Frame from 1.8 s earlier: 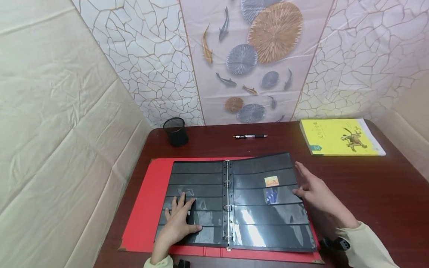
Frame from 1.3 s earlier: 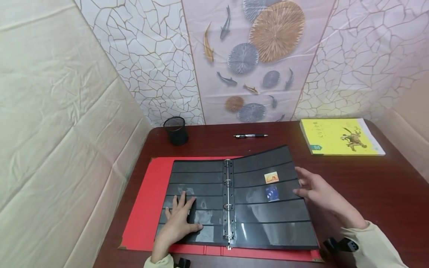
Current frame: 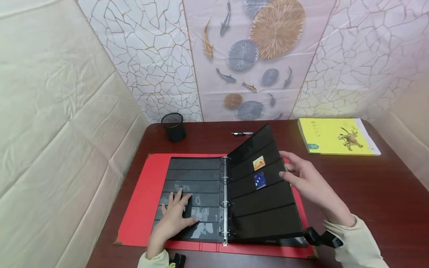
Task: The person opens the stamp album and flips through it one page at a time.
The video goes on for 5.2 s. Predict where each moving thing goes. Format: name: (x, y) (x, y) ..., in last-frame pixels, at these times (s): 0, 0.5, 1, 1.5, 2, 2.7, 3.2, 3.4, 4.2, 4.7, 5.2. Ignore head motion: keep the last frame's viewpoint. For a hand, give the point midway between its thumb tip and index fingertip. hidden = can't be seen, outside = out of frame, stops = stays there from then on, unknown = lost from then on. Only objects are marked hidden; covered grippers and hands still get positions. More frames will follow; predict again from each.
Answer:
black album page with orange and dark blue stamps: (260, 188) (256, 186) (251, 184) (246, 183) (238, 189) (216, 187) (206, 188) (203, 189) (194, 190) (192, 194) (189, 197)
left hand: (200, 205) (200, 201) (206, 183) (226, 170) (236, 174) (226, 185) (209, 185) (203, 188) (181, 187) (174, 187) (169, 190)
right hand: (281, 162) (272, 156) (263, 151) (252, 147) (237, 145) (218, 147) (237, 150) (245, 152) (269, 165) (276, 169) (278, 172)

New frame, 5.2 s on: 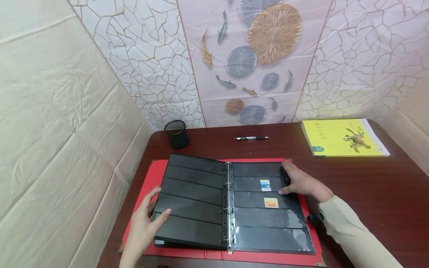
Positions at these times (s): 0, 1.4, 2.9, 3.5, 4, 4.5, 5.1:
black album page with light blue and orange stamps: (269, 207) (269, 207) (270, 204) (269, 204) (270, 202) (270, 200) (263, 195)
left hand: (172, 197) (178, 205) (207, 207) (207, 207) unknown
right hand: (282, 176) (282, 177) (285, 174) (290, 171) (295, 174) (297, 180) (293, 173)

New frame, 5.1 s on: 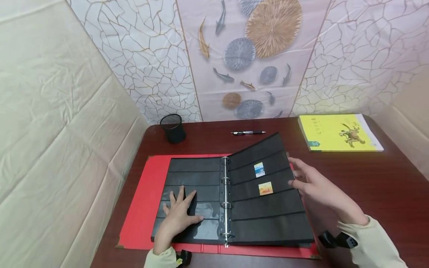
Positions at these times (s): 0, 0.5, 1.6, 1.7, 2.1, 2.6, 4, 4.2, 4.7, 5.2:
black album page with light blue and orange stamps: (265, 191) (260, 187) (248, 184) (248, 184) (239, 184) (225, 186) (201, 186) (197, 186) (191, 190) (190, 193)
left hand: (204, 202) (203, 202) (209, 179) (212, 177) (221, 170) (227, 172) (192, 181) (185, 180) (173, 182) (169, 185)
right hand: (291, 168) (280, 161) (258, 149) (257, 148) (245, 145) (226, 143) (252, 148) (259, 149) (268, 162) (275, 169)

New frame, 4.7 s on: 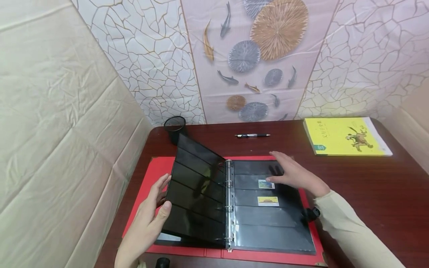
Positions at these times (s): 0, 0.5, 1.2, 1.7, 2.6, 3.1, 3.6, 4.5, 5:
black album page with light blue and orange stamps: (195, 194) (193, 194) (192, 199) (197, 203) stops
black album page with landscape and yellow stamps: (269, 205) (269, 205) (269, 205) (269, 205) (270, 205) (270, 205) (269, 203) (267, 196) (261, 193)
left hand: (177, 185) (173, 188) (171, 195) (175, 203) (184, 211) (188, 209) unknown
right hand: (272, 166) (279, 172) (282, 177) (282, 177) (283, 170) (289, 169) (298, 174) (290, 166) (278, 157)

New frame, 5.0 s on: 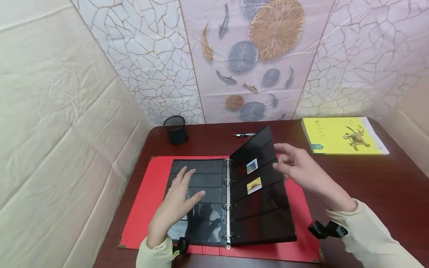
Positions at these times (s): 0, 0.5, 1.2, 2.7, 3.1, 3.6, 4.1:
black album page with landscape and yellow stamps: (258, 190) (248, 185) (232, 185) (207, 185) (199, 187) (195, 192) (193, 198)
left hand: (203, 181) (220, 167) (244, 172) (201, 177) (186, 184) (176, 187) (171, 190)
right hand: (275, 155) (260, 143) (232, 139) (269, 167) stops

